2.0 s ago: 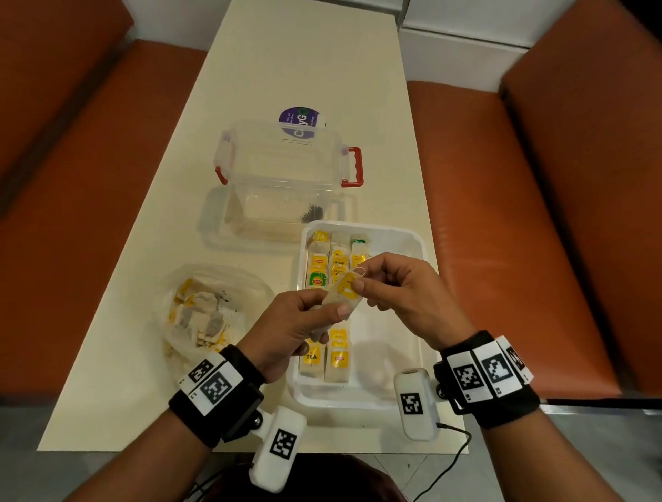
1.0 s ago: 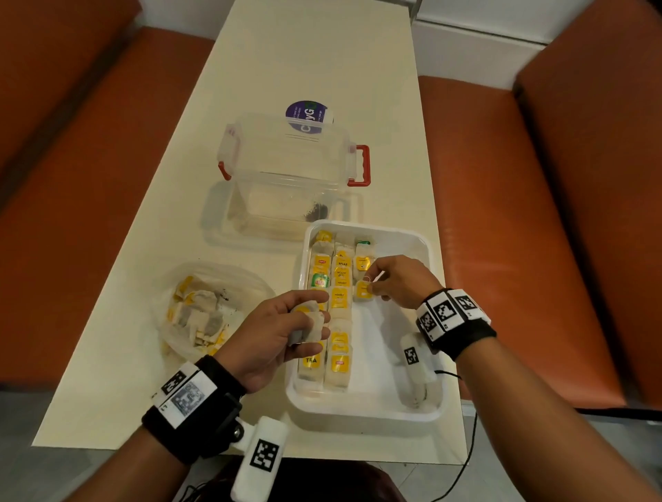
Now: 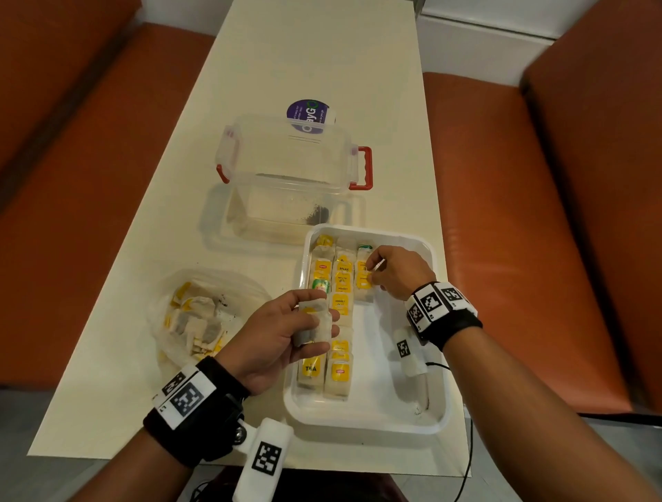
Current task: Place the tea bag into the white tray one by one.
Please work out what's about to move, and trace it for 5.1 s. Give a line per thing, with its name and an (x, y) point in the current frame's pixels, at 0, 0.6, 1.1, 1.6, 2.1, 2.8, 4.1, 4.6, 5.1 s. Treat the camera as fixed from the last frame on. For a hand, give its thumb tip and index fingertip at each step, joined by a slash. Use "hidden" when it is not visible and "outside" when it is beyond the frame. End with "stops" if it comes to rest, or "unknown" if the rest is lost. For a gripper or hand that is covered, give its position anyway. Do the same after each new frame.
tea bag with yellow tag: (314, 321) (317, 317) (320, 307) (324, 306) (347, 306) (362, 301) (397, 258) (393, 271) (385, 287)
left hand: (317, 320)/(327, 297) (319, 309)/(331, 288) (315, 293)/(325, 281) (317, 287)/(318, 284) (342, 298)/(358, 316) (335, 325)/(334, 331) (340, 302)/(348, 299) (387, 288)/(389, 288) (363, 275)/(360, 289)
right hand: (367, 276)/(367, 270) (370, 268)/(371, 262) (351, 284)/(358, 290) (337, 306)/(345, 307) (357, 298)/(355, 295) (364, 308)/(356, 290) (400, 260)/(417, 267) (397, 266)/(402, 265) (386, 284)/(390, 286)

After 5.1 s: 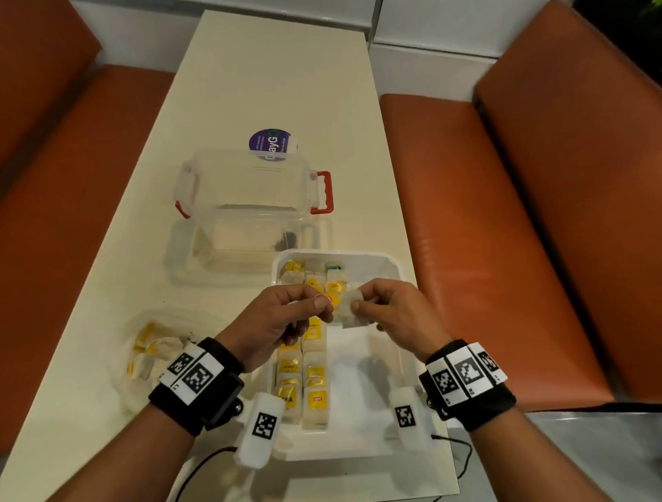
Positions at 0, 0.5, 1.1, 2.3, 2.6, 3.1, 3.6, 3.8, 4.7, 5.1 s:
tea bag with yellow tag: (350, 308) (345, 318) (337, 322) hidden hidden hidden hidden hidden (333, 313) (333, 313)
tea bag with yellow tag: hidden hidden hidden (290, 319) (298, 324) (319, 334) (324, 338) (324, 337) (336, 341) (336, 332)
left hand: (325, 300)/(324, 314) (345, 320)/(339, 329) (284, 297)/(291, 306) (286, 309)/(302, 299) (295, 309)/(313, 320) (320, 345)/(327, 330) (326, 342)/(328, 340) (332, 351)/(330, 349) (266, 339)/(270, 340) (242, 355)/(248, 354)
right hand: (353, 304)/(357, 306) (340, 307)/(341, 312) (337, 317)/(339, 315) (293, 332)/(307, 313) (304, 333)/(304, 325) (321, 318)/(326, 320) (323, 324)/(328, 322) (325, 324)/(329, 322) (340, 336)/(343, 332) (340, 327)/(342, 322)

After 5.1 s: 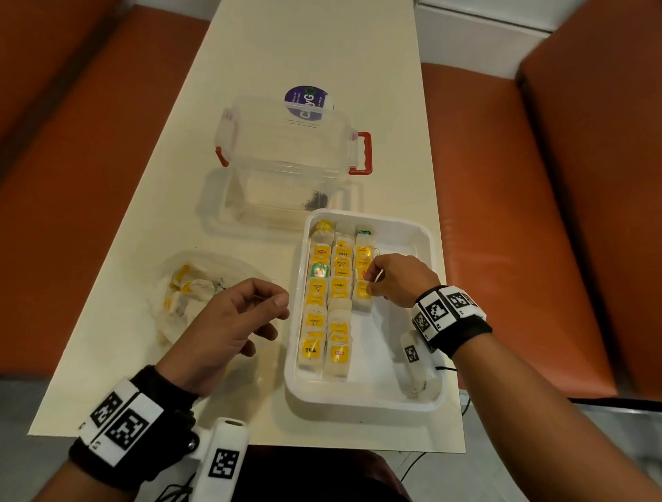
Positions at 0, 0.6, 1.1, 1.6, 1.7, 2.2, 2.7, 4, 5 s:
tea bag with yellow tag: hidden hidden hidden hidden hidden hidden (182, 315) (161, 307) (332, 288)
clear plastic bag of tea bags: (199, 297) (199, 297) (199, 297) (186, 325) (187, 325) (194, 337) (197, 344) (203, 345) (193, 323)
left hand: (283, 298)/(286, 299) (244, 293)/(253, 293) (199, 335)/(213, 326) (203, 347)/(207, 338) (199, 348)/(203, 339) (206, 313)/(226, 288) (191, 314)/(200, 300) (176, 284)/(186, 269) (321, 284)/(323, 259)
right hand: (366, 290)/(369, 285) (368, 288)/(376, 279) (352, 276)/(362, 277) (234, 331)/(239, 311) (240, 331)/(246, 314) (247, 343)/(250, 330) (248, 341)/(250, 325) (234, 333)/(239, 314) (336, 283)/(341, 285)

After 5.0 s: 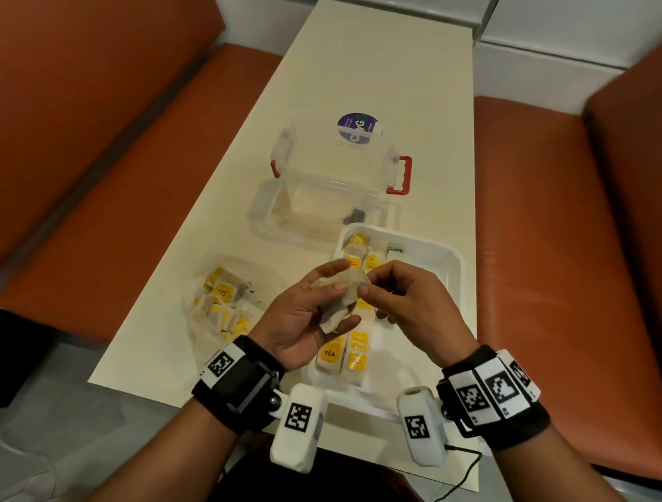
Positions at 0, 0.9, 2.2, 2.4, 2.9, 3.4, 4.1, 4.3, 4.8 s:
tea bag with yellow tag: (352, 287) (415, 282) (378, 316) (380, 315) (387, 319) stops
tea bag with yellow tag: hidden (333, 317) (324, 321) (324, 318) (334, 314) (355, 313) (361, 303) (366, 296) (378, 311)
tea bag with yellow tag: hidden hidden (326, 344) (326, 342) (332, 338) (340, 342) (351, 348) (346, 343) hidden
left hand: (345, 286)/(350, 264) (363, 284)/(368, 296) (332, 319)/(344, 311) (330, 316)/(343, 310) (346, 310)/(348, 310) (375, 311)/(374, 305) (379, 329)/(381, 303) (364, 321)/(370, 307) (374, 316)/(373, 306)
right hand: (359, 287)/(364, 290) (402, 283)/(404, 286) (389, 306)/(395, 302) (391, 305)/(396, 300) (379, 283)/(388, 290) (366, 302)/(370, 305) (379, 293)/(379, 295) (382, 288)/(381, 290) (384, 295)/(381, 293)

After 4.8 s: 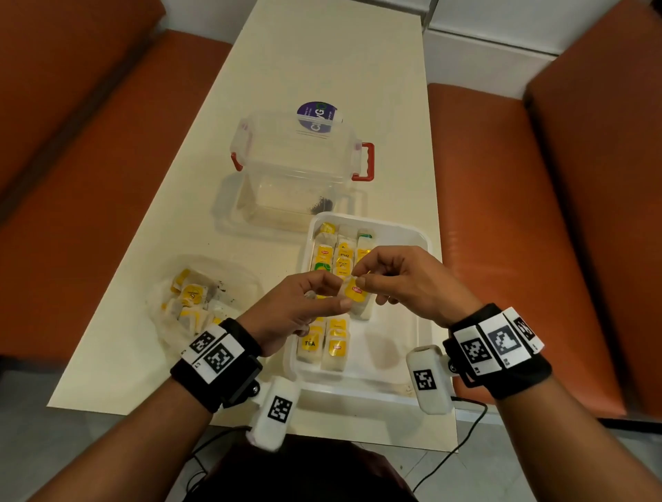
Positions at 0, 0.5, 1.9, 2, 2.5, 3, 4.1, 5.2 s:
tea bag with yellow tag: (354, 296) (361, 292) (360, 313) (360, 312) (360, 311) (353, 306) stops
tea bag with yellow tag: hidden hidden (309, 309) (311, 309) (315, 311) (328, 307) (362, 320) (363, 323)
left hand: (351, 301)/(348, 291) (363, 306)/(362, 301) (315, 316)/(320, 293) (316, 311)/(320, 294) (317, 304)/(310, 299) (328, 300)/(320, 297) (314, 319)/(315, 314) (242, 306)/(246, 304)
right hand: (358, 280)/(355, 278) (364, 282)/(367, 281) (364, 310)/(367, 304) (363, 309)/(367, 303) (367, 308)/(376, 297) (335, 296)/(343, 294) (375, 324)/(369, 317) (364, 308)/(371, 306)

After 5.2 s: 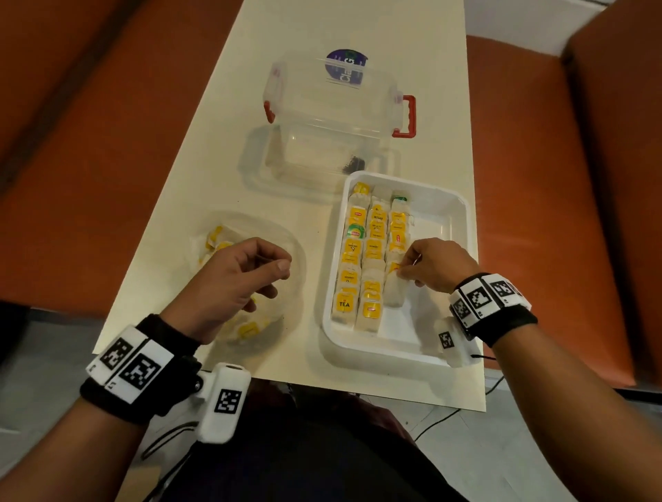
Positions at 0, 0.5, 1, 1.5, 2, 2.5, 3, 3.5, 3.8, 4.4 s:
small bunch of tea bags: hidden hidden hidden hidden (225, 290) (220, 291) (220, 264) (215, 271) (216, 269) (265, 250)
clear plastic bag of tea bags: (248, 277) (248, 277) (235, 279) (231, 283) (232, 292) (230, 295) (233, 292) (230, 292) (235, 293) (213, 279)
left hand: (285, 263)/(288, 262) (215, 268)/(245, 270) (202, 285)/(208, 293) (222, 282)/(243, 256) (217, 296)/(240, 274) (219, 292)/(221, 281) (225, 275)/(236, 263) (217, 265)/(219, 255) (217, 260)/(241, 236) (260, 244)/(265, 215)
right hand: (397, 271)/(404, 270) (328, 295)/(324, 284) (257, 310)/(257, 295) (254, 312)/(254, 310) (261, 311)/(265, 310) (261, 308)/(266, 303) (267, 307)/(272, 301) (266, 299)/(272, 289) (267, 294)/(271, 282) (271, 256)/(291, 256)

